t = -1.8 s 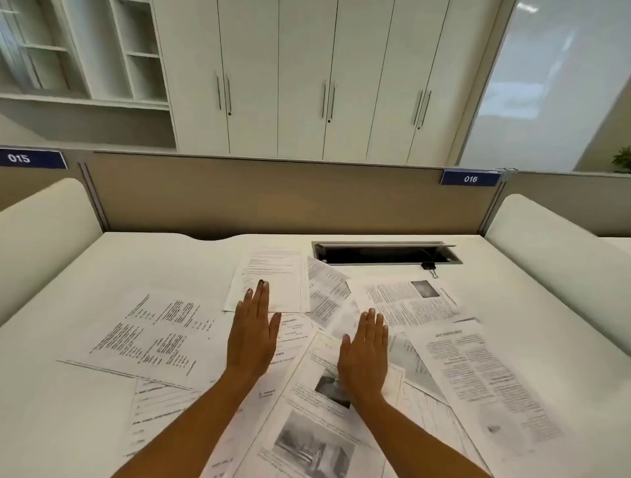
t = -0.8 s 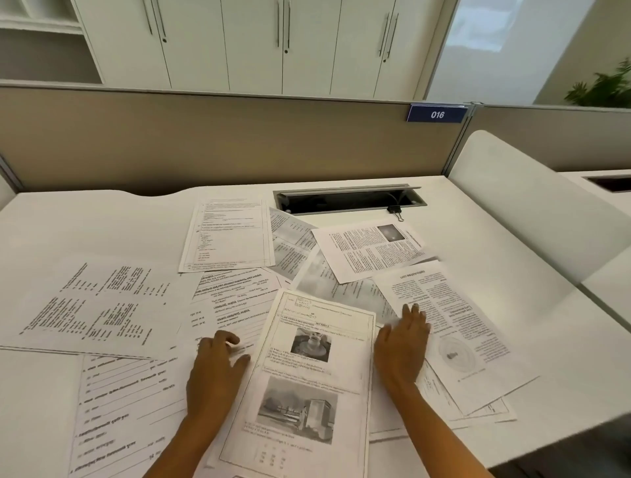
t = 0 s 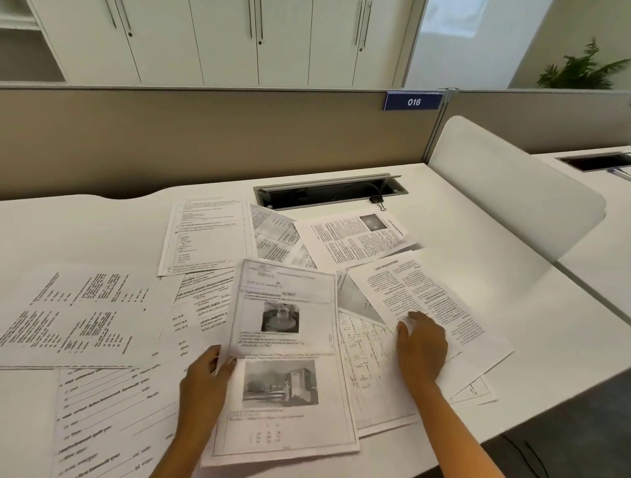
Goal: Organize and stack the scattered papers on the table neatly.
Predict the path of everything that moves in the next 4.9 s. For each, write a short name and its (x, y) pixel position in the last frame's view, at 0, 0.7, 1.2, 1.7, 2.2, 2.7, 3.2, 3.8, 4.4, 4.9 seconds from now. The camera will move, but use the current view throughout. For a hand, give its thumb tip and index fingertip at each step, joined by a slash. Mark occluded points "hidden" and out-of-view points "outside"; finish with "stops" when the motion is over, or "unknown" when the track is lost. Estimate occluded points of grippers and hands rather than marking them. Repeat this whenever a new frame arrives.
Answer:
bordered sheet with two photos: (283, 355) (261, 339) (259, 326) (260, 322) (285, 285) (275, 248) (260, 269) (255, 262) (252, 258) (216, 269)
two-column article sheet with round diagram: (426, 310) (367, 317) (365, 310) (361, 293) (316, 185) (280, 146) (228, 154) hidden hidden hidden
left hand: (233, 356)/(228, 344) (216, 345)/(208, 335) (212, 333)/(207, 322) (216, 320)/(218, 312) (234, 271)/(228, 253) (224, 236)/(225, 240) (202, 266)/(183, 264) (204, 275)/(201, 273) (213, 280)/(203, 273) (187, 296)/(187, 292)
right hand: (402, 325)/(412, 317) (415, 324)/(427, 315) (393, 314)/(438, 318) (418, 274)/(413, 276) (344, 194)/(340, 196) (310, 165)/(303, 178) (307, 246)/(300, 238) (306, 268)/(305, 264) (303, 279)/(302, 276) (369, 257)/(381, 248)

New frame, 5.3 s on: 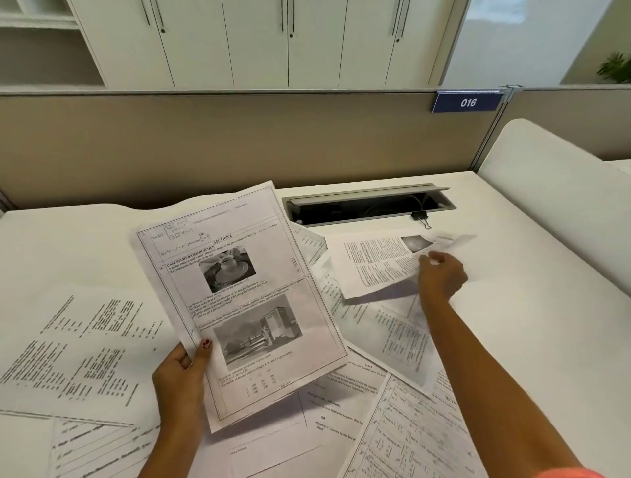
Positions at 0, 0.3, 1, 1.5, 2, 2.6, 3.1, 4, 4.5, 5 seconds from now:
bordered sheet with two photos: (242, 303) (252, 292) (296, 277) (286, 302) (282, 306) (261, 306) (255, 317) (273, 299) (277, 329) (276, 315)
article sheet with small dark picture: (389, 258) (375, 242) hidden hidden hidden hidden hidden hidden hidden hidden
pale gray printed sheet: (380, 325) (380, 325) (380, 325) (380, 325) (380, 325) (375, 311) (374, 310) (344, 251) (319, 270) hidden
left hand: (210, 340)/(213, 335) (217, 331)/(220, 340) (237, 300)/(240, 288) (224, 305)/(219, 290) (229, 329)/(207, 308) (217, 343)/(216, 338) (221, 361)/(217, 349) (236, 346)/(240, 329) (240, 351)/(223, 328) (215, 333)/(211, 321)
right hand: (431, 258)/(435, 256) (412, 235)/(414, 235) (346, 252)/(353, 236) (345, 285)/(381, 264) (340, 316)/(344, 307) (399, 296)/(419, 281) (391, 305)/(427, 286) (370, 291)/(364, 287) (344, 324)/(342, 312) (337, 326)/(342, 320)

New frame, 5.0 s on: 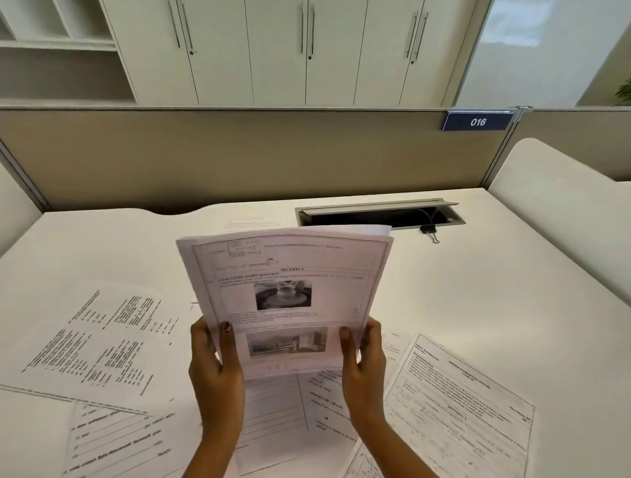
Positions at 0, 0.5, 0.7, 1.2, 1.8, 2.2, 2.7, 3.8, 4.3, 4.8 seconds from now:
bordered sheet with two photos: (286, 313) (282, 314) (273, 326) (280, 352) (263, 379) (261, 379) (214, 402) hidden hidden hidden
mathematics exam sheet with handwriting: (449, 419) (449, 419) (449, 419) (413, 399) (387, 391) (371, 343) (284, 349) (254, 383) (318, 396) (349, 409)
white sheet with sparse text: (330, 404) (330, 404) (330, 404) (330, 404) (330, 404) (330, 404) (330, 404) (341, 415) (333, 416) (323, 418)
left hand: (229, 327)/(226, 315) (224, 322)/(218, 308) (217, 331)/(206, 316) (231, 361)/(228, 345) (212, 383)/(211, 375) (210, 384)/(207, 376) (214, 385)/(216, 382) (207, 392)/(206, 381) (268, 383)/(254, 366) (317, 392)/(295, 362)
right hand: (343, 327)/(348, 322) (368, 333)/(374, 312) (386, 363)/(412, 340) (386, 353)/(391, 327) (429, 392)/(458, 381) (415, 310)/(409, 298) (349, 319)/(349, 309) (361, 369)/(386, 345) (372, 353)/(372, 370) (380, 380)/(396, 374)

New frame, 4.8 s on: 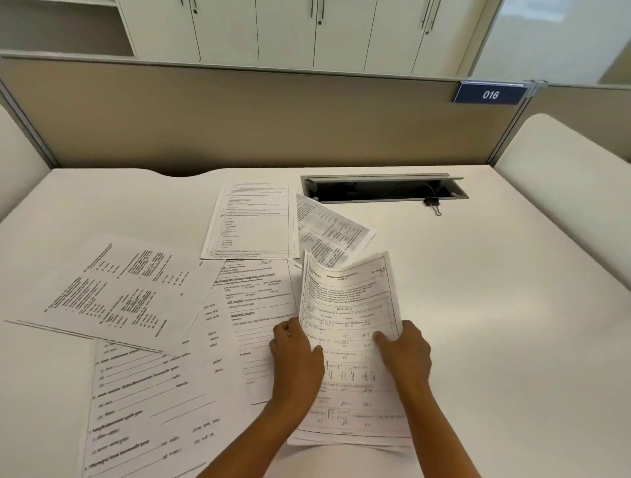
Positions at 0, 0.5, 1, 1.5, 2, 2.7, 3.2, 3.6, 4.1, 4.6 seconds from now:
mathematics exam sheet with handwriting: (350, 345) (374, 323) (350, 266) (320, 277) (319, 266) (207, 283) (173, 286) (169, 283) (185, 285) (186, 291)
white sheet with sparse text: (329, 340) (318, 328) hidden hidden hidden hidden hidden hidden hidden hidden
white sheet with question list: (253, 219) (253, 219) (253, 219) (253, 219) (253, 219) (253, 219) (247, 205) (244, 204) (242, 201) (241, 215)
left hand: (319, 339)/(299, 313) (306, 328)/(298, 315) (299, 284)/(299, 266) (254, 270)/(252, 262) (269, 286)/(262, 270) (173, 308)/(179, 309) (148, 316)/(150, 309) (144, 314)/(149, 310) (161, 313)/(165, 310) (160, 316)/(164, 312)
right hand: (378, 332)/(392, 329) (423, 289)/(419, 286) (410, 260)/(424, 245) (377, 293)/(381, 289) (364, 307)/(361, 303) (322, 281)/(317, 273) (276, 242)/(307, 235) (283, 241)/(304, 235) (275, 241)/(292, 234) (297, 226)/(315, 215)

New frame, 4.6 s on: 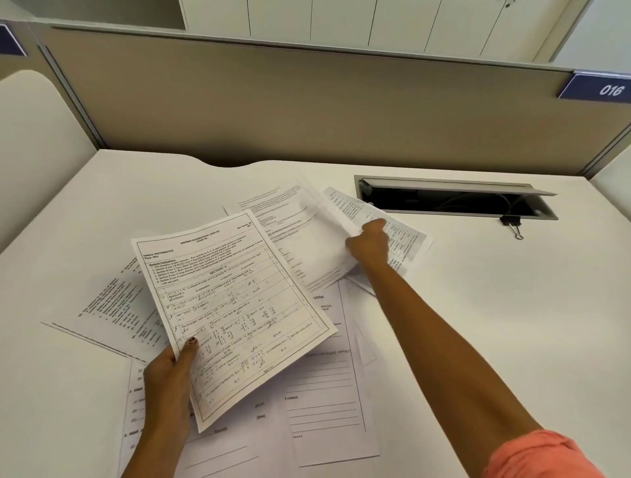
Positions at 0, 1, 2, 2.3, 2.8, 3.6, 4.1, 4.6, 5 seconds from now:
mathematics exam sheet with handwriting: (225, 310) (243, 304) (330, 338) (357, 337) (382, 299) (393, 310) (380, 289) (329, 327) (217, 392)
white sheet with question list: (296, 235) (363, 239) (469, 357) (556, 380) hidden hidden hidden hidden hidden
sheet with gray shaded text blocks: (389, 237) (376, 300) hidden hidden hidden hidden hidden hidden hidden
left hand: (196, 340)/(200, 333) (211, 332)/(217, 328) (283, 347)/(292, 348) (312, 336)/(314, 326) (331, 313)/(315, 295) (315, 307)/(314, 291) (320, 325)/(313, 303) (259, 334)/(260, 318) (136, 412)/(144, 396)
right hand: (350, 241)/(372, 229) (400, 258)/(409, 253) (437, 378)/(445, 377) (425, 336)/(427, 341) (450, 340)/(453, 329) (455, 342)/(459, 340) (439, 345)/(437, 345) (397, 352)/(400, 342) (320, 390)/(305, 391)

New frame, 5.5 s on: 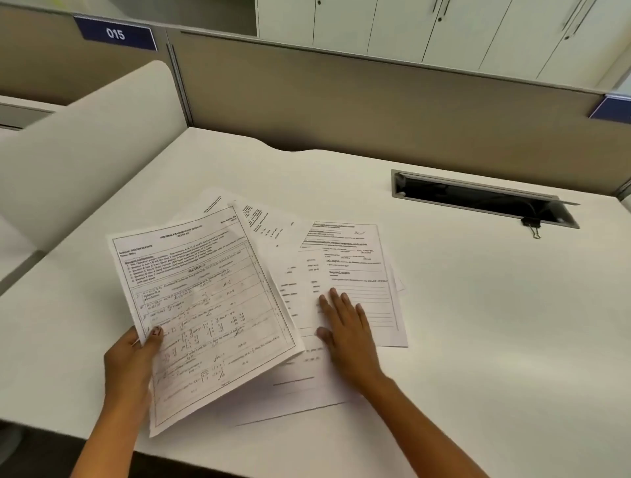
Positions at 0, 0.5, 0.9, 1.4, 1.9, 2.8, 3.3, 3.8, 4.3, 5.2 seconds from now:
mathematics exam sheet with handwriting: (200, 310) (234, 310) (249, 309) (260, 303) (273, 293) (358, 240) (364, 267) (359, 253) (289, 241) (252, 215)
fill-in-the-blank worksheet: (286, 340) (314, 323) (346, 294) (380, 280) (424, 247) (483, 188) hidden hidden hidden hidden
form with ruled answer lines: (355, 276) (355, 276) (355, 276) (347, 259) (393, 211) (351, 107) hidden hidden hidden hidden
multiple-choice question sheet: (237, 227) (237, 227) (237, 227) (237, 227) (237, 227) (237, 227) (237, 227) (237, 227) (237, 227) (292, 221)
mostly blank printed sheet: hidden hidden hidden hidden hidden (324, 328) (324, 328) (324, 328) (372, 268) (382, 278)
left hand: (165, 331)/(161, 313) (192, 325)/(193, 311) (211, 322)/(212, 309) (222, 314)/(224, 301) (235, 304)/(237, 292) (304, 252)/(281, 223) (301, 257)/(304, 243) (315, 274)/(307, 256) (268, 265)/(267, 259) (250, 261)/(253, 255)
right hand: (320, 325)/(322, 296) (351, 324)/(384, 316) (385, 299)/(396, 301) (425, 300)/(431, 296) (458, 285)/(464, 279) (426, 278)/(430, 277) (436, 300)/(424, 299) (406, 306)/(401, 300) (387, 276)/(398, 267) (303, 241)/(322, 230)

